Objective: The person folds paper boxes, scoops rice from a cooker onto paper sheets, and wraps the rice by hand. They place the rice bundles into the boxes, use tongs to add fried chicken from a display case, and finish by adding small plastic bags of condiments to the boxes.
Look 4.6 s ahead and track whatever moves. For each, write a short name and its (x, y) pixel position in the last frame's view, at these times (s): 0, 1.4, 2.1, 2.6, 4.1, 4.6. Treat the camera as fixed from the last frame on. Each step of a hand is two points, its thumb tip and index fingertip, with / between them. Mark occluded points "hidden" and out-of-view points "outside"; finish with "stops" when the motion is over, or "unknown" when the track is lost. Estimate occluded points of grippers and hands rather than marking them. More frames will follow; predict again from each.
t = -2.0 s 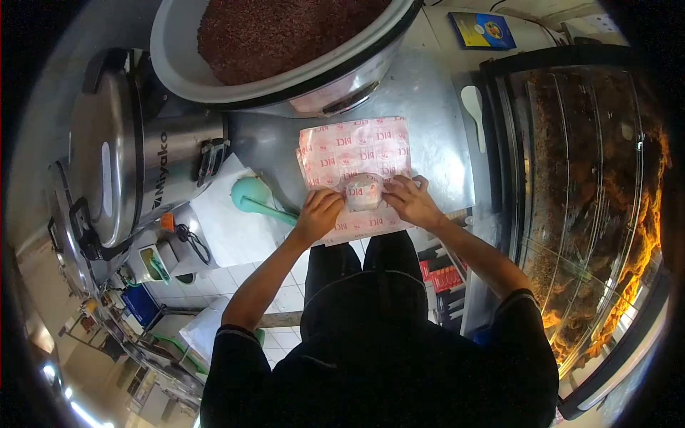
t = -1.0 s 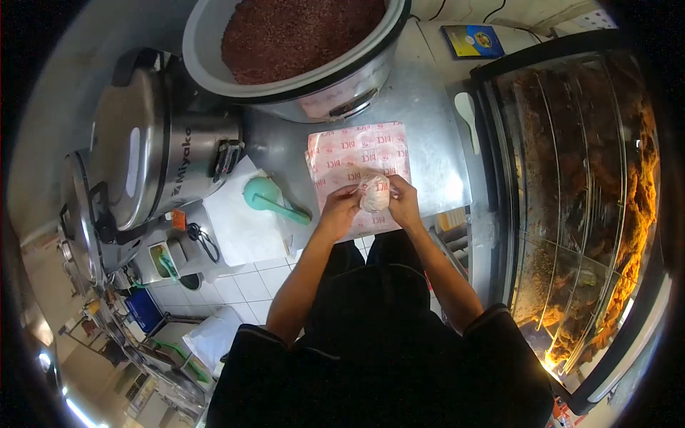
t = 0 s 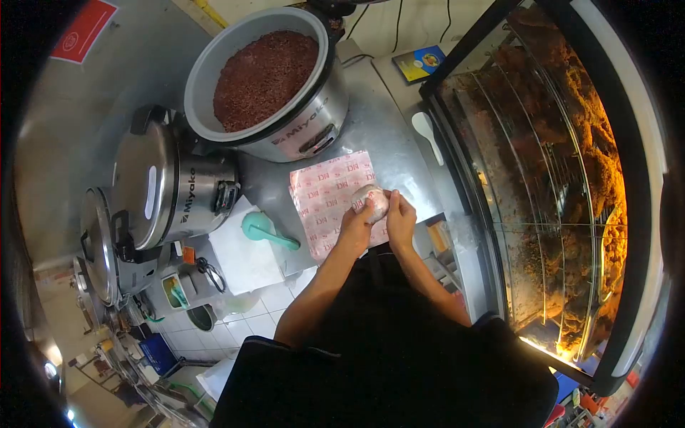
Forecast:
paper-wrapped rice bundle: (370, 202) (386, 155) stops
teal plastic rice scoop: (260, 228) (251, 226) (272, 39) (248, 81) (256, 111) (251, 110)
left hand: (370, 199)/(374, 194) (316, 272)/(315, 266) (272, 155)/(227, 155) (267, 151)/(226, 154) (264, 155)/(224, 151) (263, 160)/(222, 155)
right hand: (386, 194)/(385, 193) (262, 244)/(256, 226) (261, 47)/(269, 34) (228, 88)/(235, 92) (223, 112)/(232, 109) (208, 114)/(216, 118)

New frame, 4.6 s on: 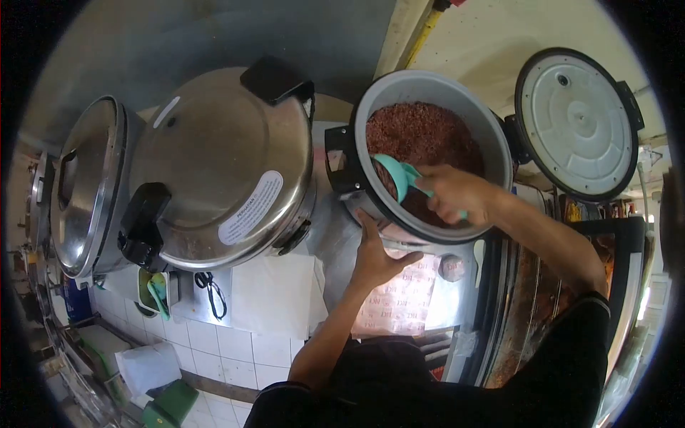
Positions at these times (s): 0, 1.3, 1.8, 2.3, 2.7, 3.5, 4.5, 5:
teal plastic rice scoop: (398, 177) (411, 297) (396, 295) (414, 300) (478, 235) (473, 217) stops
mound of red rice: (385, 178) hidden hidden (398, 301) stops
left hand: (418, 258)/(357, 211) (369, 325)/(373, 292) (369, 325)/(373, 293) (368, 326)/(371, 293) (374, 325)/(376, 295) (371, 338)/(375, 328) (375, 328)/(375, 324) (380, 332)/(376, 328)
right hand: (417, 182)/(407, 185) (412, 321)/(429, 306) (386, 318)/(404, 304) (405, 324)/(426, 315) (474, 277)/(496, 262) (414, 336)/(416, 325) (422, 329)/(422, 326) (418, 327)/(422, 326)

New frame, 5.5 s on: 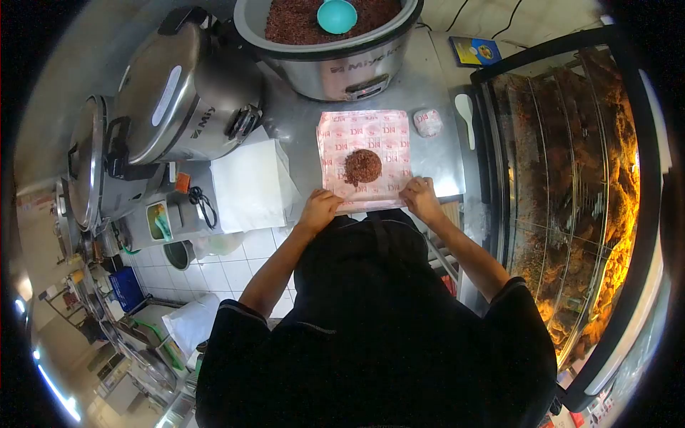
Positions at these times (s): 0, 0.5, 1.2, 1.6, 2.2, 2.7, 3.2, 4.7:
left hand: (338, 203)/(340, 200) (339, 172)/(337, 172) (338, 170)/(334, 167) (340, 185)/(335, 174) (340, 178)/(338, 177) (341, 174)/(338, 170) (339, 174)/(335, 160) (341, 164)/(327, 146)
right hand: (405, 200)/(403, 197) (405, 172)/(408, 179) (408, 169)/(409, 172) (407, 176)/(407, 177) (403, 179)/(403, 174) (405, 171)/(410, 175) (360, 139)/(357, 129) (370, 156)/(366, 152)

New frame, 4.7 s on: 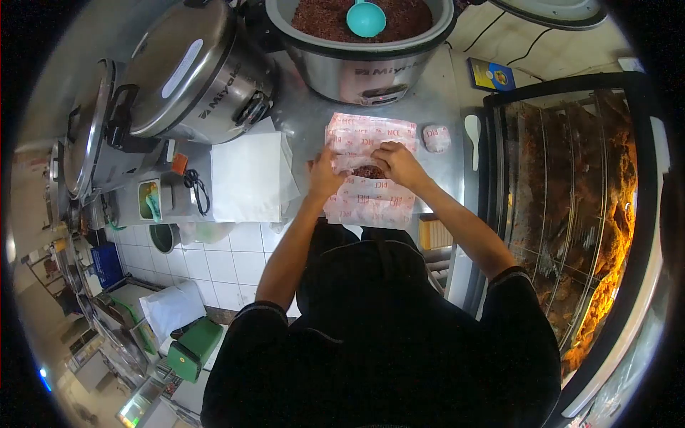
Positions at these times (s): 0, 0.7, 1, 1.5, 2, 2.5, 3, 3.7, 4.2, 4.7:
left hand: (346, 167)/(334, 147) (383, 220)/(374, 190) (383, 217)/(373, 196) (380, 216)/(374, 187) (376, 209)/(374, 188) (352, 203)/(351, 186) (375, 215)/(371, 194) (349, 184)/(348, 174) (352, 175)/(355, 167) (348, 191)/(355, 182)
right hand: (378, 163)/(374, 158) (382, 180)/(376, 174) (377, 197)/(372, 191) (380, 187)/(375, 174) (378, 198)/(375, 187) (383, 197)/(383, 183) (379, 200)/(375, 189) (394, 190)/(396, 180) (393, 186)/(393, 175) (392, 198)/(392, 185)

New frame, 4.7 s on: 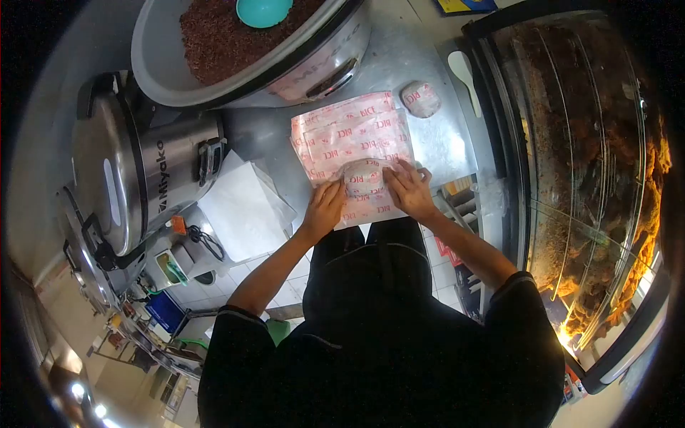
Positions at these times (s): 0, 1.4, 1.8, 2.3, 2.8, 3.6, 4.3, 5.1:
pink printed paper rice wrapper: (364, 177) (364, 172) (388, 200) (393, 299) (427, 378) (421, 368) (320, 281) (302, 272)
left hand: (341, 200)/(345, 189) (346, 178)/(346, 169) (372, 199)/(376, 189) (385, 288)/(389, 282) (426, 387)/(435, 379) (423, 373)/(431, 362) (304, 289)/(317, 259) (267, 282)/(285, 252)
right hand: (392, 187)/(386, 175) (386, 168)/(381, 156) (384, 203)/(389, 186) (395, 304)/(402, 299) (433, 375)/(437, 376) (436, 376)/(442, 361) (406, 284)/(441, 258) unknown

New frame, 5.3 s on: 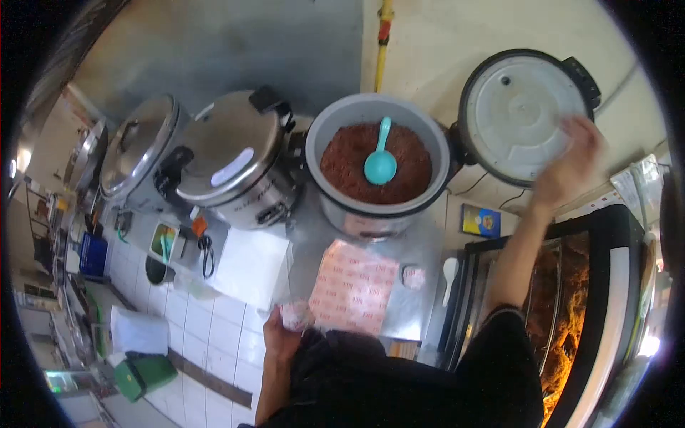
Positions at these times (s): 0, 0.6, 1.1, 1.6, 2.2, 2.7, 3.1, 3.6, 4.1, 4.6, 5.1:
paper-wrapped rice bundle: (413, 277) (413, 277) (413, 277) (413, 277) (413, 277) (413, 277) (413, 277) (413, 277) (405, 277) (280, 298) (117, 412)
pink printed paper rice wrapper: (295, 315) (286, 334) (272, 336) (272, 309) (289, 302) (270, 322) (226, 382) (222, 398) (222, 391) outside outside
teal plastic rice scoop: (380, 163) (382, 166) (248, 94) (208, 122) (208, 122) (208, 122) (208, 122) (208, 122) (208, 122) (208, 122) hidden
hinged rice cooker lid: (524, 118) (524, 118) (524, 118) (524, 118) (526, 117) (427, 130) (371, 153) (387, 139) (387, 139) hidden hidden
left hand: (273, 304)/(296, 298) (262, 330)/(277, 319) (254, 335)/(265, 324) (259, 315)/(272, 302) (272, 299)/(289, 287) (253, 321)/(268, 308) (215, 389)/(219, 376) (211, 400)/(216, 390) (209, 394)/(217, 381) outside outside
right hand: (566, 123)/(565, 109) (391, 142)/(380, 134) (281, 111)/(284, 104) (367, 156)/(389, 132) (568, 143)/(559, 134) (385, 40)/(386, 33) (293, 133)/(299, 111) (409, 285)/(434, 279) (392, 288)/(405, 270) (269, 310)/(280, 291) (111, 413)/(112, 411)

